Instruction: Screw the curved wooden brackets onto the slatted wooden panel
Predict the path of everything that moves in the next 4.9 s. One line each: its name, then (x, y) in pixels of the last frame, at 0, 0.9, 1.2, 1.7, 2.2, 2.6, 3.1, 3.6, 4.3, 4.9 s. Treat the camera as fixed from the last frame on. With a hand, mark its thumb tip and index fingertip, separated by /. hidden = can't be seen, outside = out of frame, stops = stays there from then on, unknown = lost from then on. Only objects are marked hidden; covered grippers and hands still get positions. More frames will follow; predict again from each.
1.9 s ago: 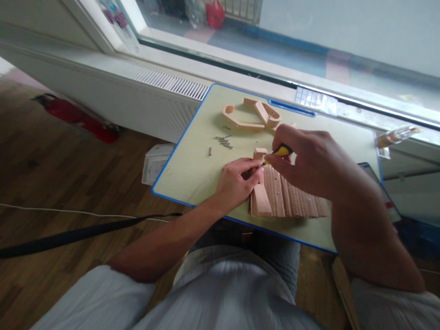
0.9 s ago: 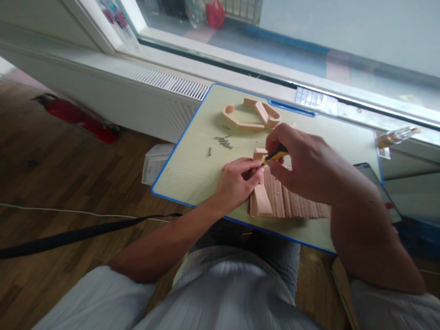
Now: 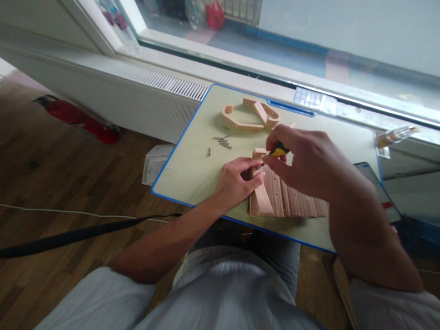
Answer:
right hand: (272, 155)/(268, 153) (270, 154)/(272, 150) (279, 160)/(272, 149) (275, 158)/(271, 150) (269, 152)/(271, 149) (282, 159)/(274, 152) (277, 158)/(274, 151) (271, 150)/(275, 147) (275, 156)/(274, 148) (273, 153)/(274, 146)

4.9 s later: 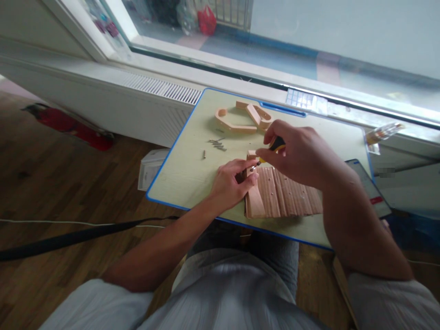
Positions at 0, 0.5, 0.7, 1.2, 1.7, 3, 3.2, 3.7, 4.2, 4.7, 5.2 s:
right hand: (264, 153)/(265, 147) (267, 155)/(262, 148) (263, 149)/(267, 148) (266, 157)/(263, 151) (269, 160)/(264, 153) (262, 149)/(263, 143) (265, 155)/(263, 147) (267, 151)/(260, 137) (271, 159)/(264, 151) (259, 152)/(265, 148) (266, 153)/(262, 143)

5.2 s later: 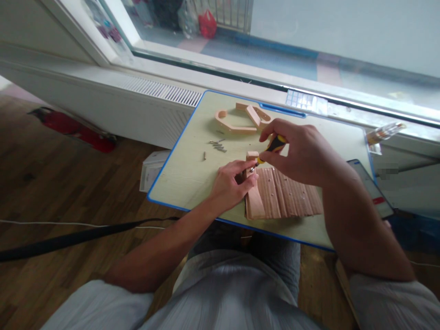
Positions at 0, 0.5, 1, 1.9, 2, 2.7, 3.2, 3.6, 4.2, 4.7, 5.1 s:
left hand: (256, 176)/(257, 165) (255, 176)/(257, 164) (256, 175)/(257, 165) (252, 169)/(253, 162) (241, 156)/(243, 150) (238, 107)/(238, 95) (247, 184)/(265, 159) (248, 180)/(263, 161) (248, 180)/(259, 164) (250, 179)/(254, 168) (251, 179)/(255, 168)
right hand: (265, 154)/(261, 144) (270, 158)/(261, 151) (262, 154)/(259, 147) (274, 159)/(270, 152) (271, 161)/(269, 152) (267, 164)/(270, 157) (271, 162)/(272, 157) (270, 158)/(274, 153) (270, 158)/(271, 153) (267, 156)/(273, 154) (269, 155)/(262, 150)

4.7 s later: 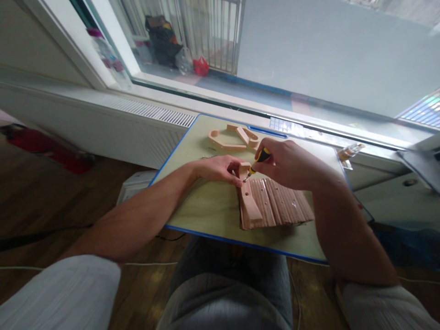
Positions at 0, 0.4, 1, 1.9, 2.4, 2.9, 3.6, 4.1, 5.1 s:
right hand: (258, 165)/(263, 163) (260, 164)/(253, 160) (256, 158)/(261, 158) (252, 162)/(256, 159) (252, 164)/(255, 162) (261, 168)/(250, 159) (263, 169)/(254, 165) stops

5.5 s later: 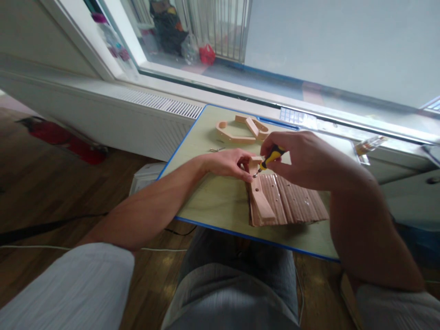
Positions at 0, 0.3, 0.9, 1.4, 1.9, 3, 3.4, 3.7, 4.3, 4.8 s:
right hand: (273, 163)/(263, 158) (269, 159)/(265, 155) (274, 165)/(262, 159) (264, 155)/(267, 156) (272, 166)/(262, 162) (268, 161)/(262, 155) (270, 166)/(263, 159) (268, 164)/(263, 160) (271, 166)/(266, 163) (265, 162)/(267, 157)

